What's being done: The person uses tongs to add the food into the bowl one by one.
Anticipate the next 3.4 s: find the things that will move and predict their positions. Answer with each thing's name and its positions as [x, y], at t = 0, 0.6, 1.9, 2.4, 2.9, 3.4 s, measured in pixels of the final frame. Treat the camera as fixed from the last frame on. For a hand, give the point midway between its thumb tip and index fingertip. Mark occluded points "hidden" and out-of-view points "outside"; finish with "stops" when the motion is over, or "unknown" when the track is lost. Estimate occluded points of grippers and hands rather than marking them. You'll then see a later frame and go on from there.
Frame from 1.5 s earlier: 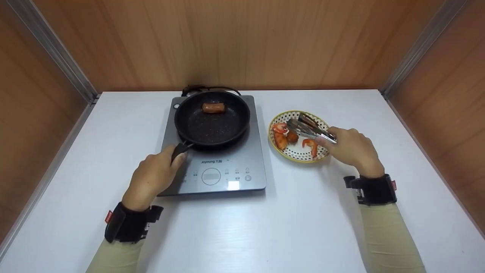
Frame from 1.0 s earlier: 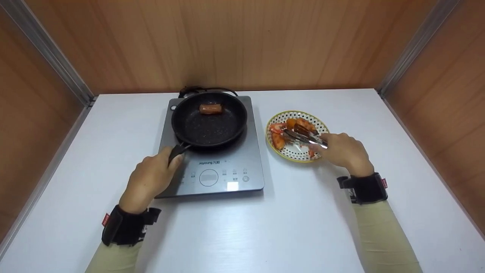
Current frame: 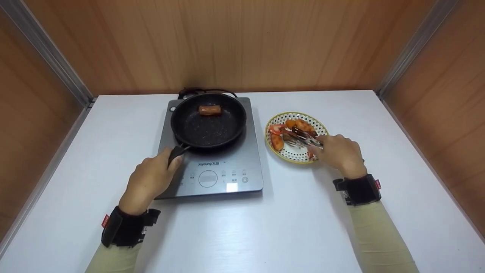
metal tongs: [305, 140] [304, 138] [310, 132] [311, 132] [310, 129] [300, 123]
orange chicken drumstick: [289, 137] [290, 136] [294, 125] [295, 125] [293, 121] [280, 113]
right hand: [310, 144] [311, 144] [316, 139] [317, 138] [317, 135] [306, 134]

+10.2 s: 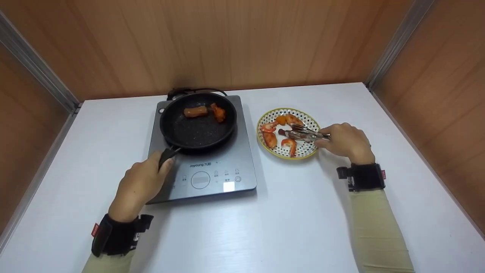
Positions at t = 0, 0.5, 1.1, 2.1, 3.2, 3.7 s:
metal tongs: [310, 134] [309, 135] [308, 133] [309, 129] [304, 117] [284, 115]
dark red meat rib: [288, 134] [288, 133] [288, 132] [289, 128] [282, 114] [261, 109]
right hand: [314, 138] [313, 137] [312, 137] [313, 133] [309, 126] [290, 123]

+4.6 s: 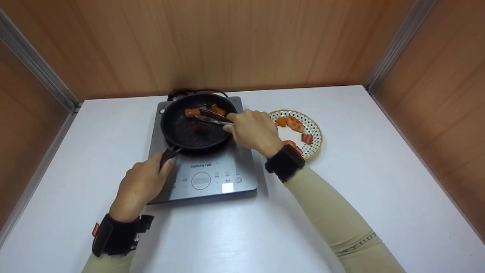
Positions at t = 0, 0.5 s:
metal tongs: [215, 118] [203, 117]
dark red meat rib: [200, 128] [193, 121]
right hand: [225, 126] [212, 124]

